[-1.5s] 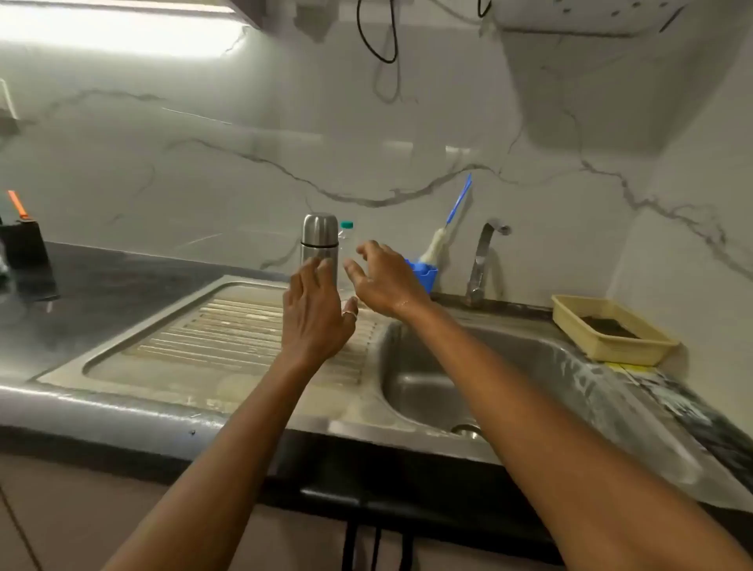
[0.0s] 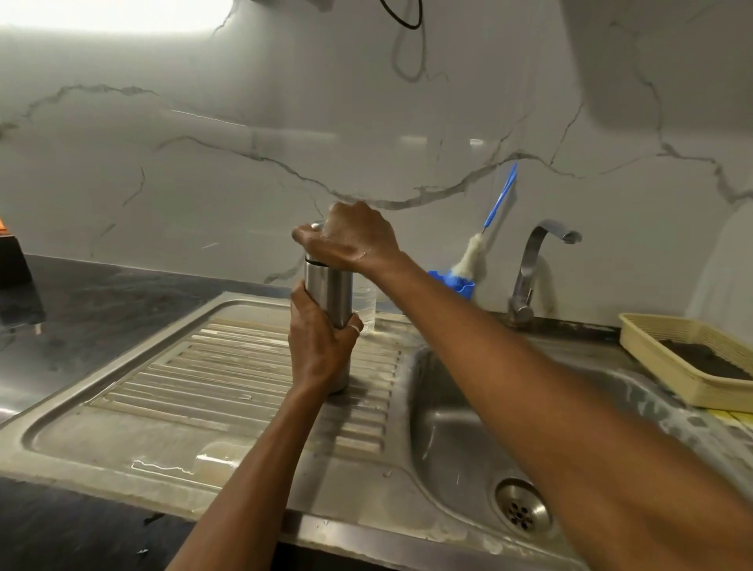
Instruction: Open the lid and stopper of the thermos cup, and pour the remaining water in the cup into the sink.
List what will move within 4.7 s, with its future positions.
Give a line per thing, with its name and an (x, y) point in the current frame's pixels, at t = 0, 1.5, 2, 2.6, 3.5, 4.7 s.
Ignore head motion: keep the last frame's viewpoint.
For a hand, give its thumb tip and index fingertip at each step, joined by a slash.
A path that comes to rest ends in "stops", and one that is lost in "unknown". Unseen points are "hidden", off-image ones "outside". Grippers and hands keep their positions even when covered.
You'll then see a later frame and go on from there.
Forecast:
stainless steel thermos body: (329, 316) (331, 321) (330, 321) (331, 320) (305, 313) (289, 315)
steel cup-shaped thermos lid: (326, 243) (330, 247) (329, 247) (330, 247) (301, 232) (347, 367)
left hand: (359, 316)/(308, 282) (361, 320)/(319, 289) (361, 320)/(319, 290) (361, 320)/(318, 290) (334, 313)/(291, 279) (318, 313)/(273, 284)
right hand: (301, 224)/(334, 246) (306, 236)/(316, 240) (312, 239)/(315, 229) (303, 230)/(328, 223) (280, 234)/(297, 215) (337, 374)/(351, 334)

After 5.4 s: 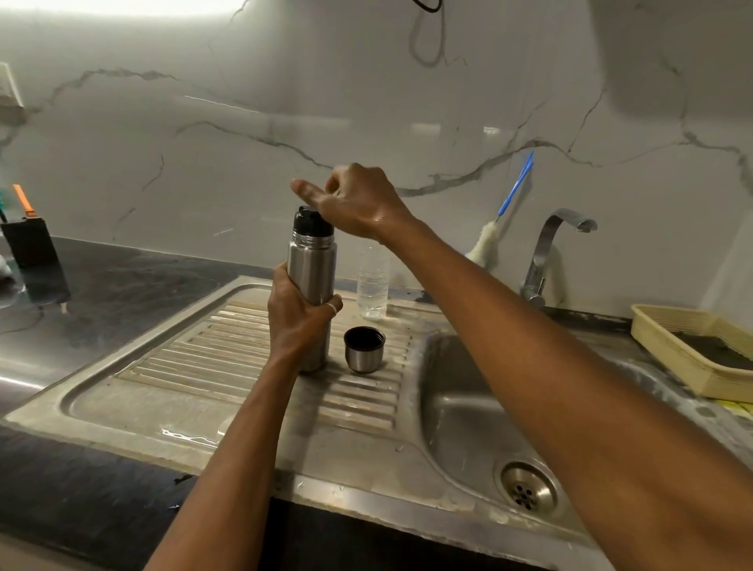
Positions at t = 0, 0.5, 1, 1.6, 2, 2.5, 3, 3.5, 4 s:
black thermos stopper: (312, 221) (303, 219) (293, 216) (304, 216) (291, 215) (302, 217) stops

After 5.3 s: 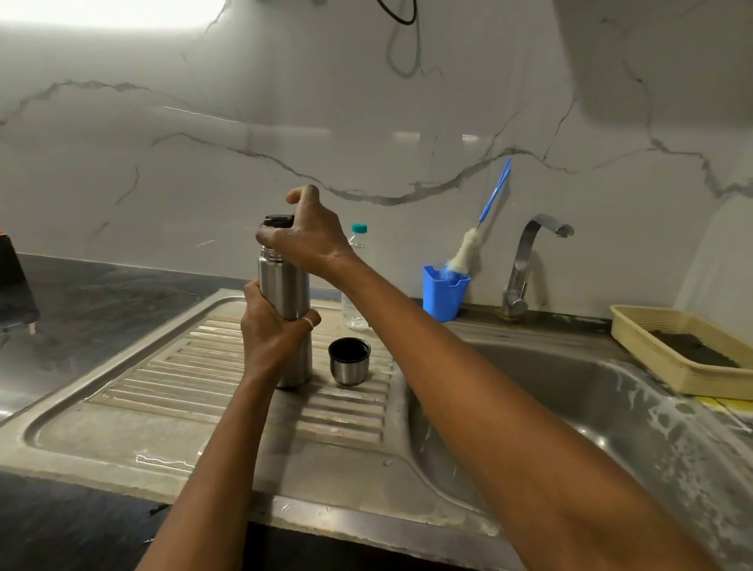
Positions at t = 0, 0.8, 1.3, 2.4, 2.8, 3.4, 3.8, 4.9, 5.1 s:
stainless steel thermos body: (288, 314) (290, 313) (273, 298) (245, 297) (246, 297) (347, 240) (420, 309) (411, 308) (414, 305)
black thermos stopper: (278, 226) (276, 228) (271, 195) (298, 341) (297, 364) (304, 359) stops
left hand: (318, 313)/(271, 286) (319, 313)/(273, 286) (303, 303)/(256, 272) (276, 302)/(227, 278) (278, 303)/(227, 275) (364, 279)/(341, 214) (429, 339)/(432, 280) (408, 328)/(442, 295) (409, 319)/(448, 294)
right hand: (257, 232)/(290, 201) (267, 228)/(293, 202) (264, 192)/(294, 173) (296, 352)/(300, 337) (291, 374)/(301, 349) (429, 327)/(439, 341) (552, 362)/(553, 376) (572, 407)/(567, 413) (571, 409)/(572, 414)

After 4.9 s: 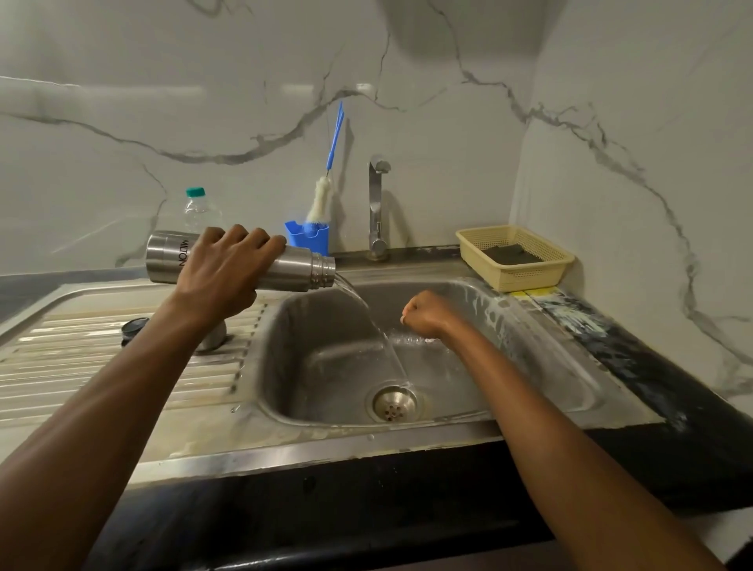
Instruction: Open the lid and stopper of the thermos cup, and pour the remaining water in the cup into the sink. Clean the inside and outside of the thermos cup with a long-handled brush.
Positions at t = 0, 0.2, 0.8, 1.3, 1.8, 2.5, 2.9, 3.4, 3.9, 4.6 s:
stainless steel thermos body: (244, 264) (247, 260) (281, 244) (288, 250) (275, 257) (256, 223) (252, 224) (255, 230) (276, 244) (318, 276)
blue and white long-handled bottle brush: (326, 179) (326, 179) (326, 179) (326, 179) (326, 179) (323, 174) (320, 145) (324, 137) (401, 105) (480, 180)
left hand: (246, 283)/(273, 245) (246, 275)/(278, 243) (282, 270)/(321, 249) (287, 277)/(327, 258) (297, 274)/(267, 223) (286, 240)/(238, 191) (283, 244)/(231, 192) (286, 249)/(235, 198) (296, 264)/(265, 212) (335, 299)/(317, 255)
right hand: (413, 323)/(408, 329) (413, 325)/(411, 328) (401, 318)/(412, 331) (397, 317)/(407, 326) (356, 238)/(361, 255) (321, 192)/(308, 192) (318, 160)/(309, 146) (316, 152)/(311, 136) (384, 121)/(380, 95) (468, 179)/(479, 165)

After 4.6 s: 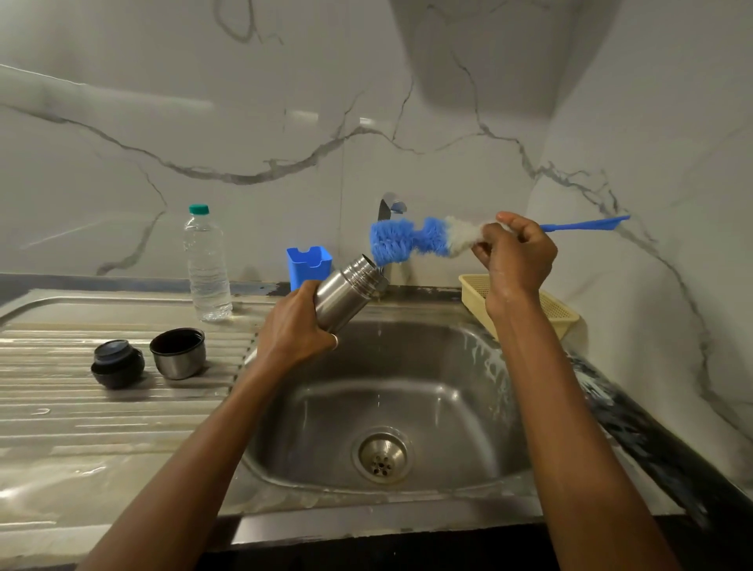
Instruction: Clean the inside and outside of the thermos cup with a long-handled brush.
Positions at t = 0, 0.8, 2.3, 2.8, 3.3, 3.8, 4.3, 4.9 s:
stainless steel thermos body: (320, 313) (331, 329) (336, 343) (366, 332) (349, 337) (348, 338) stops
blue and white long-handled bottle brush: (495, 233) (493, 224) (434, 274) (416, 276) (406, 286) stops
left hand: (335, 340)/(321, 290) (349, 354)/(336, 307) (351, 368)/(342, 317) (381, 356)/(366, 305) (366, 363)/(353, 313) (364, 367)/(354, 315) stops
right hand: (486, 232)/(497, 219) (471, 231)/(475, 214) (468, 239)/(459, 246) (424, 249)/(414, 256) (462, 226)/(454, 232) (460, 224)/(452, 233) (462, 225)/(451, 242) (442, 244)/(449, 249)

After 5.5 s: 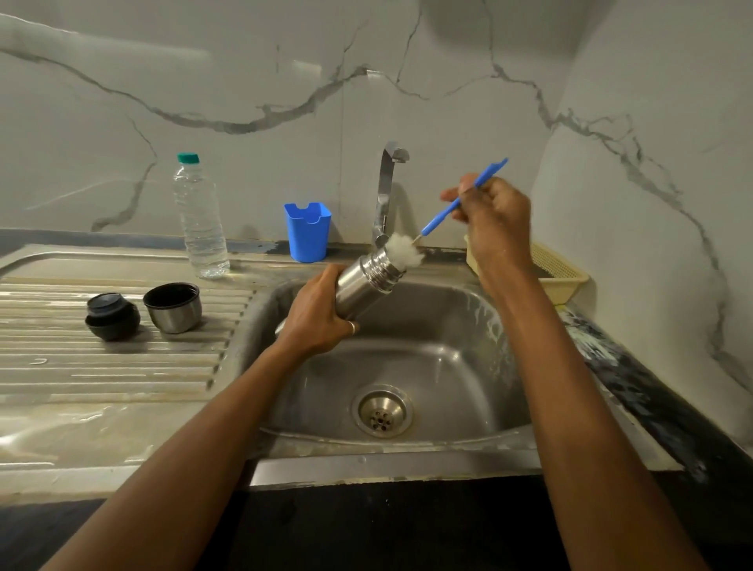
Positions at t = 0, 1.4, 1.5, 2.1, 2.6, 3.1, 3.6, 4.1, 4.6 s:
stainless steel thermos body: (341, 295) (343, 296) (341, 303) (347, 300) (362, 298) (361, 295) (357, 298) (349, 285) (341, 281)
blue and white long-handled bottle brush: (413, 241) (417, 251) (406, 262) (406, 255) (423, 249) (441, 240) (421, 245) (422, 250) (427, 294)
left hand: (357, 326)/(348, 273) (356, 329)/(348, 275) (356, 332)/(348, 276) (361, 328)/(355, 275) (377, 326)/(369, 276) (378, 325)/(371, 274) (373, 327)/(365, 278) (361, 316)/(357, 264) (342, 300)/(364, 262)
right hand: (464, 183)/(454, 188) (464, 197)/(471, 215) (445, 216)/(448, 229) (450, 211)/(440, 213) (452, 195)/(459, 209) (500, 179)/(489, 194) (470, 190)/(466, 188) (468, 211)/(495, 184) (441, 297)/(447, 303)

